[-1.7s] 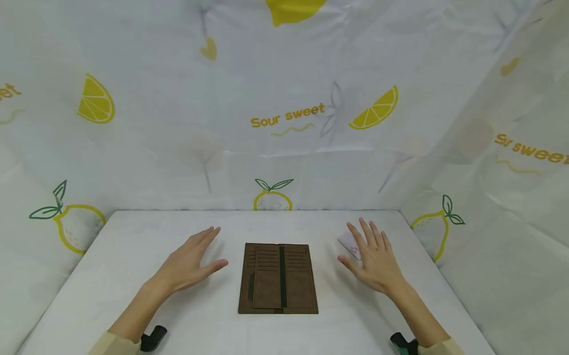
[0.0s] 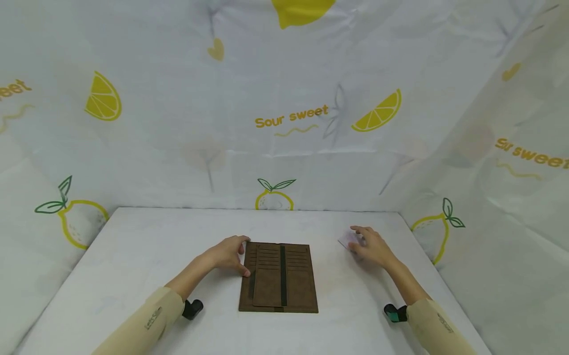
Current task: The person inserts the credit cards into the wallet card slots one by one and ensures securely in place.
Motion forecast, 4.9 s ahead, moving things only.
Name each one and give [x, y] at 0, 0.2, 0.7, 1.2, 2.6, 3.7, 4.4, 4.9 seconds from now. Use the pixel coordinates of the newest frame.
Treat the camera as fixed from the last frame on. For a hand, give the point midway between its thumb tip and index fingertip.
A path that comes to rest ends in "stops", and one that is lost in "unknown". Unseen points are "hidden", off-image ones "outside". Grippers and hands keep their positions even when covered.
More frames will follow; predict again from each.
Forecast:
pale pink floral card: [354, 246] [354, 246] [354, 245] [354, 246] [355, 246] [330, 244] stops
right hand: [357, 237] [356, 238] [356, 241] [357, 240] [362, 233] [336, 231] stops

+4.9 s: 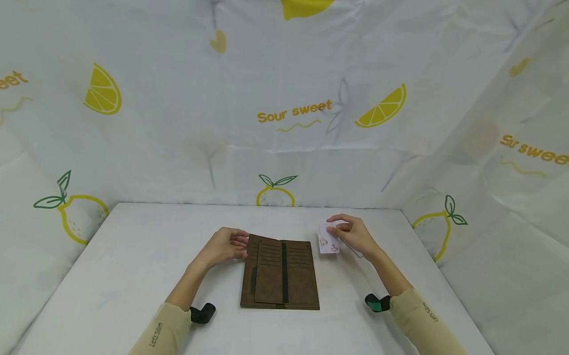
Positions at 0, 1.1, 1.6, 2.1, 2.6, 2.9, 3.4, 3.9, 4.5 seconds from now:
pale pink floral card: [328, 240] [319, 240] [318, 239] [314, 241] [309, 244] [308, 244] [306, 246] [304, 248] [302, 250]
right hand: [335, 227] [326, 227] [326, 227] [321, 229] [317, 232] [316, 233] [313, 234] [312, 237] [310, 240]

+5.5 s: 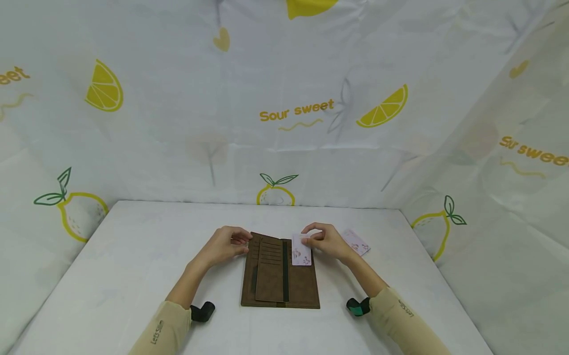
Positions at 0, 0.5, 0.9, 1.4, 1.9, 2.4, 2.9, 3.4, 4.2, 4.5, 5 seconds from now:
pale pink floral card: [301, 249] [301, 250] [301, 251] [300, 252] [300, 253] [299, 255] [299, 257] [299, 259] [300, 261] stops
right hand: [309, 240] [309, 240] [309, 242] [308, 244] [308, 246] [307, 249] [307, 252] [306, 256] [307, 262] stops

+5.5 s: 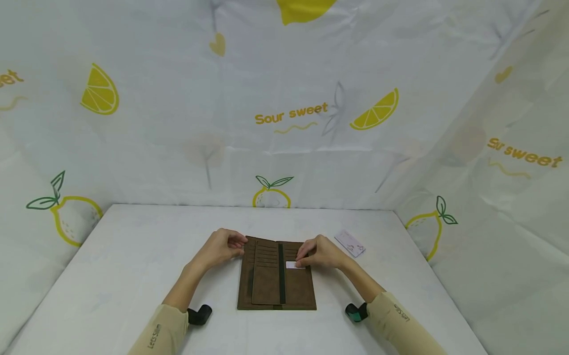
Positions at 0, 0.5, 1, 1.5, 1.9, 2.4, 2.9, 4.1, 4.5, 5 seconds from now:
pale pink floral card: [350, 244] [350, 244] [350, 244] [350, 244] [350, 244] [350, 244] [351, 244] [350, 245] [347, 245] [337, 242]
right hand: [303, 265] [304, 266] [304, 265] [309, 257] [329, 240] [348, 233] [349, 236] [352, 230] [348, 230] [339, 228]

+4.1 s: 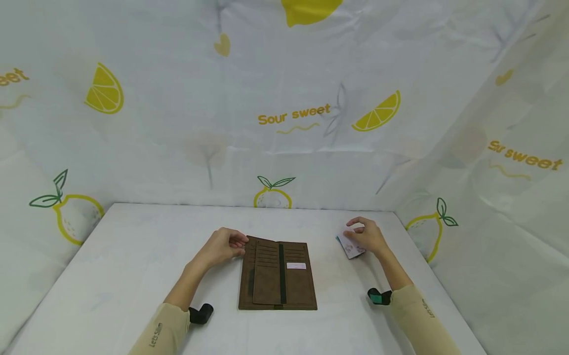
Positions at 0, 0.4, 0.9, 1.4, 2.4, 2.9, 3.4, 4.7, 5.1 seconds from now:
pale pink floral card: [351, 246] [348, 246] [338, 243] [324, 240] [308, 236] [301, 235] [290, 239] [272, 246] [269, 249]
right hand: [353, 231] [349, 231] [340, 229] [326, 226] [313, 222] [306, 222] [295, 226] [278, 232] [276, 235]

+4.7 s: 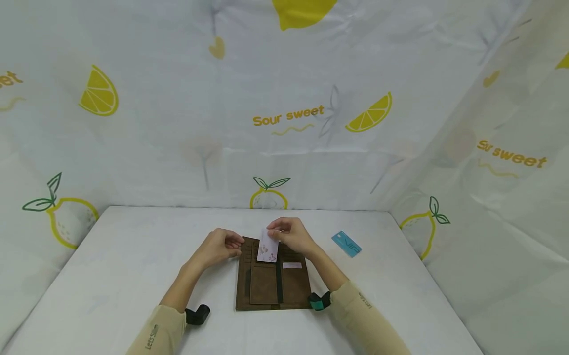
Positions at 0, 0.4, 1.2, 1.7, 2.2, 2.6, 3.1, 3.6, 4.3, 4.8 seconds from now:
pale pink floral card: [269, 246] [266, 249] [265, 251] [264, 252] [264, 253] [264, 254] [264, 256] [264, 258] [263, 261] [263, 263]
right hand: [274, 232] [272, 235] [271, 239] [269, 240] [268, 241] [268, 243] [267, 248] [267, 253] [267, 259] [266, 262]

